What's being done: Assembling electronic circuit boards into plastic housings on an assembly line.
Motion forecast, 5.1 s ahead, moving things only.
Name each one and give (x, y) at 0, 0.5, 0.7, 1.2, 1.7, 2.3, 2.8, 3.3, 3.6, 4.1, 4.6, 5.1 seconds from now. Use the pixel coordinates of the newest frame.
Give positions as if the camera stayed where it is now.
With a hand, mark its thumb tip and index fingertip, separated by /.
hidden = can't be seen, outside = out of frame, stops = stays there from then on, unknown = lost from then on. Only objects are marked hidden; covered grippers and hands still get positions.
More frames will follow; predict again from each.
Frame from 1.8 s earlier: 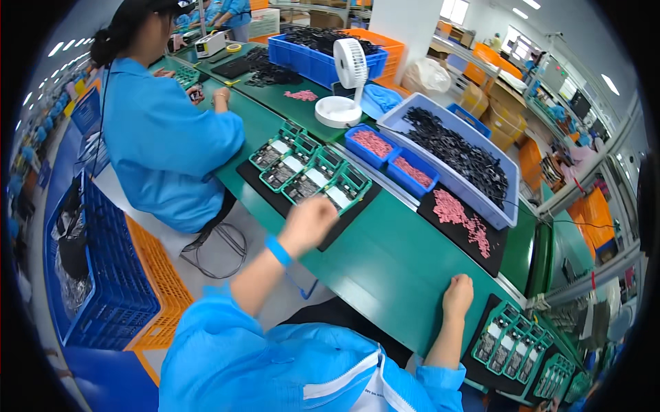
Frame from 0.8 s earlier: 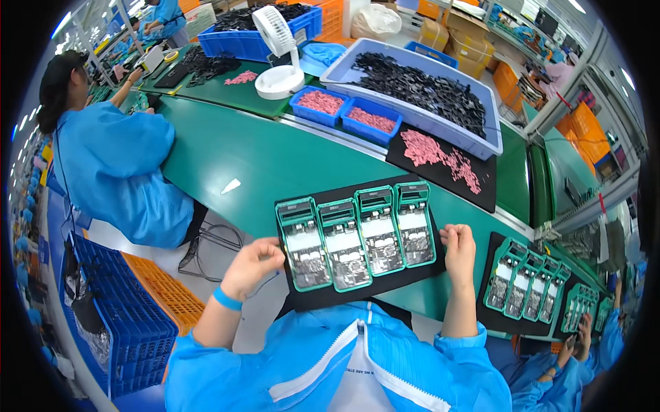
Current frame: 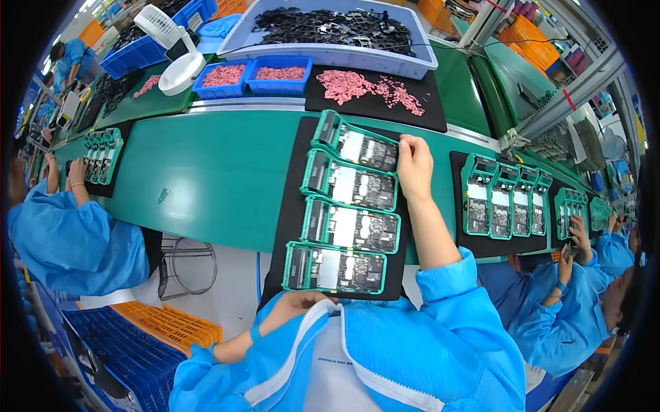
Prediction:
black tray with four green housings: (343, 209) (335, 192) stops
left hand: (327, 306)/(332, 306) (290, 301)/(291, 302) (221, 278)/(217, 278) (359, 134)/(357, 131) (365, 150)/(363, 150) (362, 158)/(359, 157) (364, 54)/(359, 51) (391, 89)/(390, 87) (391, 88)/(388, 89) (375, 180)/(370, 179) (372, 195)/(369, 192) (370, 204)/(365, 202)
right hand: (404, 142)/(404, 141) (373, 125)/(374, 124) (372, 124)/(372, 123) (377, 134)/(370, 127) (384, 134)/(377, 122) (392, 118)/(389, 112) (409, 96)/(409, 94) (410, 118)/(414, 117) (405, 133)/(404, 130) (407, 144)/(408, 142) (412, 202)/(414, 202) (394, 230)/(397, 230)

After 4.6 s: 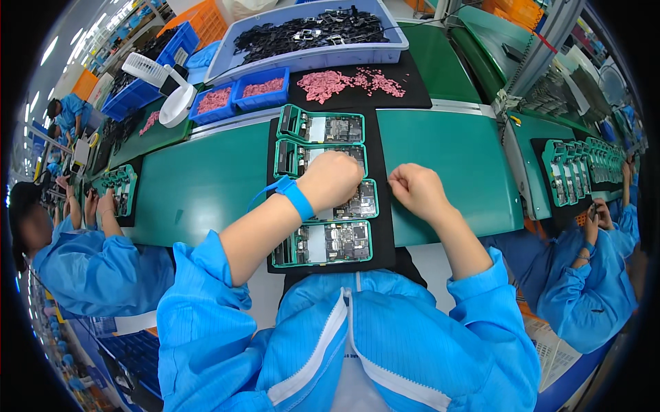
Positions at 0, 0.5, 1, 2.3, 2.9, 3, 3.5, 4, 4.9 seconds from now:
left hand: (352, 182)/(349, 180) (350, 191)/(345, 190) (342, 198)/(340, 194) (294, 79)/(295, 77) (322, 85)/(321, 83) (323, 84)/(322, 83) (332, 90)/(333, 90) (343, 120)/(344, 121) (338, 132)/(342, 131)
right hand: (393, 183)/(395, 182) (377, 211)/(380, 211) (367, 217)/(370, 216) (354, 105)/(356, 105) (359, 81)/(358, 76) (362, 83)/(359, 76) (381, 81)/(378, 59) (441, 264)/(445, 251) (383, 162)/(386, 160)

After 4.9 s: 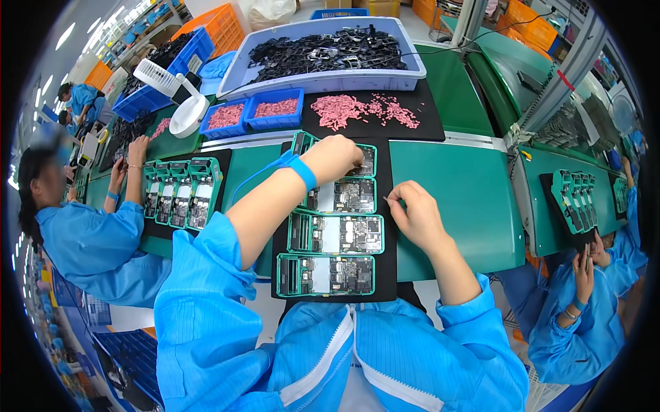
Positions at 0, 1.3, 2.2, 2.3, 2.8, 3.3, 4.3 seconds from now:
black tray with four green housings: (333, 214) (333, 214) (345, 212) (343, 211) (397, 214) (513, 197) (539, 204)
left hand: (350, 165)/(354, 163) (316, 236)/(332, 231) outside outside (199, 249)/(184, 217) (156, 190)/(154, 186) (144, 187)/(138, 188)
right hand: (393, 202)/(396, 201) (356, 201)/(356, 200) (379, 169)/(392, 167) (381, 168)/(392, 166) (478, 210)/(481, 206) (559, 229)/(559, 228) (491, 195)/(494, 184)

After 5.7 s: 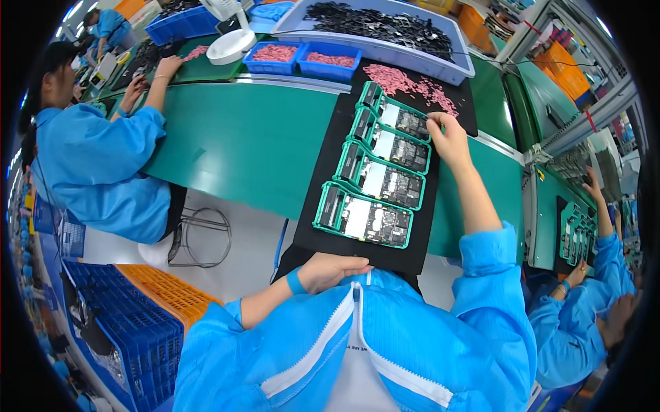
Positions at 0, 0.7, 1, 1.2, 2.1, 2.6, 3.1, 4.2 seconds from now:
left hand: (364, 257)/(367, 262) (279, 232)/(281, 229) (326, 243)/(331, 230) (371, 236)/(380, 227) (394, 62)/(395, 53) (413, 74)/(411, 73) (412, 75)/(410, 76) (417, 112)/(417, 113)
right hand: (428, 122)/(427, 119) (387, 237)/(393, 232) (391, 237)/(396, 229) (394, 237)/(399, 228) (441, 103)/(443, 102) (432, 84)/(433, 83) (448, 134)/(452, 134) (455, 139)/(457, 139)

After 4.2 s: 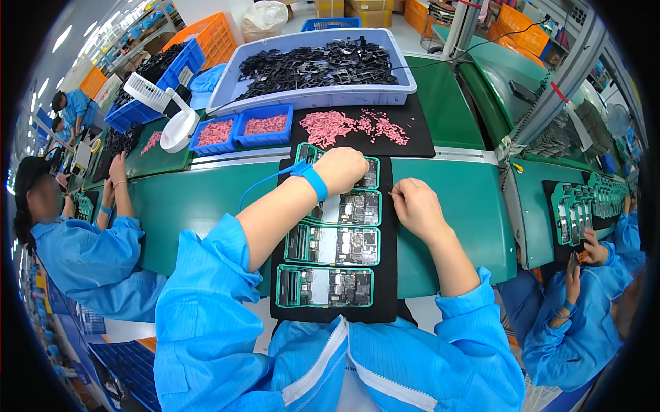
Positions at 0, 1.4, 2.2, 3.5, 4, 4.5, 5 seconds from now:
left hand: (353, 176)/(353, 176) (354, 185)/(348, 178) (367, 134)/(363, 132) (360, 151)/(359, 150) (360, 158)/(359, 156) (353, 168)/(358, 166) (348, 172)/(353, 168)
right hand: (397, 195)/(399, 194) (359, 213)/(359, 210) (396, 149)/(394, 144) (395, 144)/(394, 139) (399, 185)/(397, 182) (393, 187)/(394, 185) (386, 189)/(388, 188)

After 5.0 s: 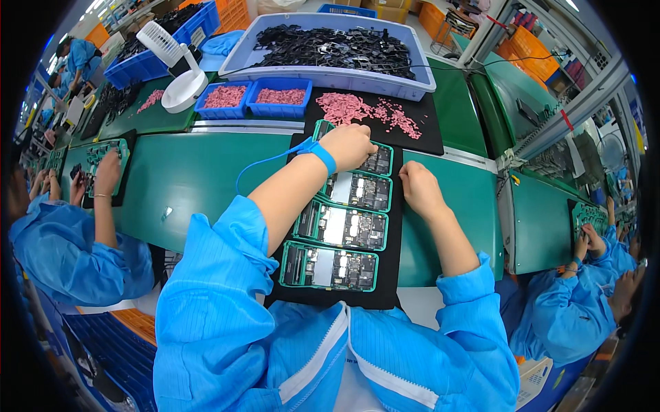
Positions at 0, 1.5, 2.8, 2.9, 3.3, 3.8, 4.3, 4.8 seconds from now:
left hand: (368, 153)/(372, 150) (385, 122)/(385, 120) (385, 128)/(382, 129) (387, 134)/(384, 134) (384, 210)/(381, 207) (378, 218)/(377, 216) (364, 230)/(370, 224) (325, 313)/(344, 310)
right hand: (403, 175)/(405, 174) (406, 119)/(404, 117) (416, 191)/(416, 189) (413, 203)/(414, 200) (414, 206)/(416, 206) (414, 210)/(415, 209) (378, 258)/(381, 257) (367, 268)/(368, 267)

